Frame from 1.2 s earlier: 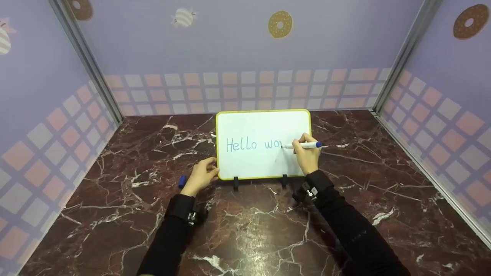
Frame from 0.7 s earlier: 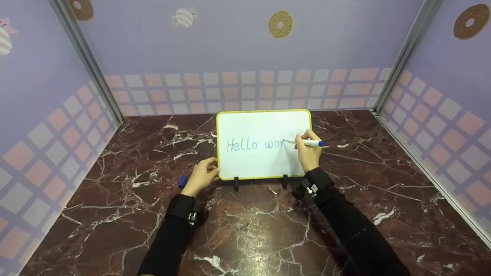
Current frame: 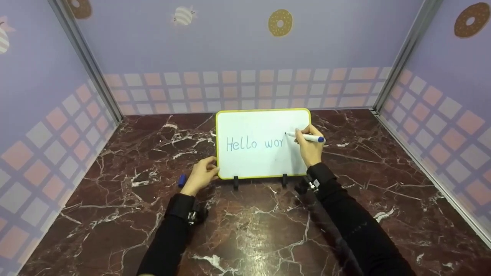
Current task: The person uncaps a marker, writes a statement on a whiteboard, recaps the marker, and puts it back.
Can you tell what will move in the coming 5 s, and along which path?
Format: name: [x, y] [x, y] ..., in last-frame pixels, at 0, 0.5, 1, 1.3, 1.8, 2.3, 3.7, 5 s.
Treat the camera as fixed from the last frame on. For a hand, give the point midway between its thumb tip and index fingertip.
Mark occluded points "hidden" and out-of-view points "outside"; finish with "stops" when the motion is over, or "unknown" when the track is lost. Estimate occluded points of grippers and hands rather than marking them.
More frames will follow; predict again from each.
white marker with blue end: [306, 137] [309, 145] [313, 142] [312, 142] [315, 142] [314, 136] [322, 138] [322, 141]
right hand: [296, 131] [300, 141] [306, 137] [303, 137] [306, 137] [305, 130] [313, 132] [315, 137]

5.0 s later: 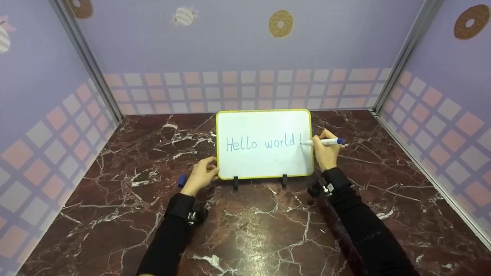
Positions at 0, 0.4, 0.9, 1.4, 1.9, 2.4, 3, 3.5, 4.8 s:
white marker with blue end: [322, 142] [329, 145] [335, 146] [335, 146] [327, 146] [304, 152] [288, 159] [286, 161] [275, 159]
blue marker cap: [182, 182] [182, 182] [184, 179] [186, 177] [203, 155] [238, 159] [254, 163] [257, 165] [250, 161]
left hand: [216, 161] [216, 162] [186, 166] [183, 173] [204, 150] [238, 156] [254, 161] [258, 162] [250, 158]
right hand: [315, 138] [320, 139] [327, 139] [328, 138] [318, 139] [295, 145] [280, 153] [275, 156] [268, 151]

